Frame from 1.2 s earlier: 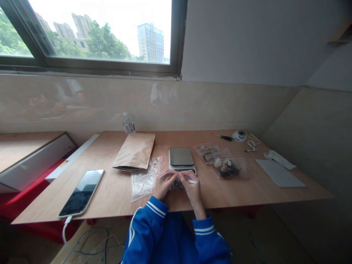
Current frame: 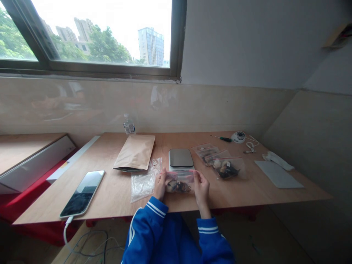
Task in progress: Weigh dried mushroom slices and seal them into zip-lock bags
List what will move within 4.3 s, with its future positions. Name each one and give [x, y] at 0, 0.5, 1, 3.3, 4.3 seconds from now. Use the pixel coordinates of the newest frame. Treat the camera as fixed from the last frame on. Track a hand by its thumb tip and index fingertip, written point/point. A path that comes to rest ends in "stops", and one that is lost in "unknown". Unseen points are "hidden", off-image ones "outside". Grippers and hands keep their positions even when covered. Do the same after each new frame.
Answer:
clear zip-lock bag of mushroom slices: [179, 183] [199, 181] [227, 175] stops
brown kraft paper pouch: [135, 153] [135, 153] [135, 153] [146, 157] [144, 154]
left hand: [167, 168]/[176, 175] [171, 170]/[179, 179] [170, 171]/[178, 179] [143, 165]/[144, 160] [136, 156]/[136, 154]
right hand: [194, 171]/[190, 171] [217, 166]/[213, 165] [232, 174]/[242, 167] unknown

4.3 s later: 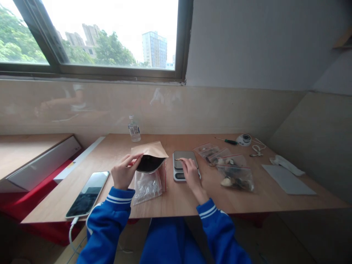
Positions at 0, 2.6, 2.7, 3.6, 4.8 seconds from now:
brown kraft paper pouch: [149, 155] [153, 161] stops
left hand: [141, 158]/[142, 155] [149, 173]/[150, 167] [149, 172]/[150, 166] [148, 170]/[149, 165] [151, 173]/[152, 168]
right hand: [183, 163]/[179, 160] [152, 170]/[149, 167] unknown

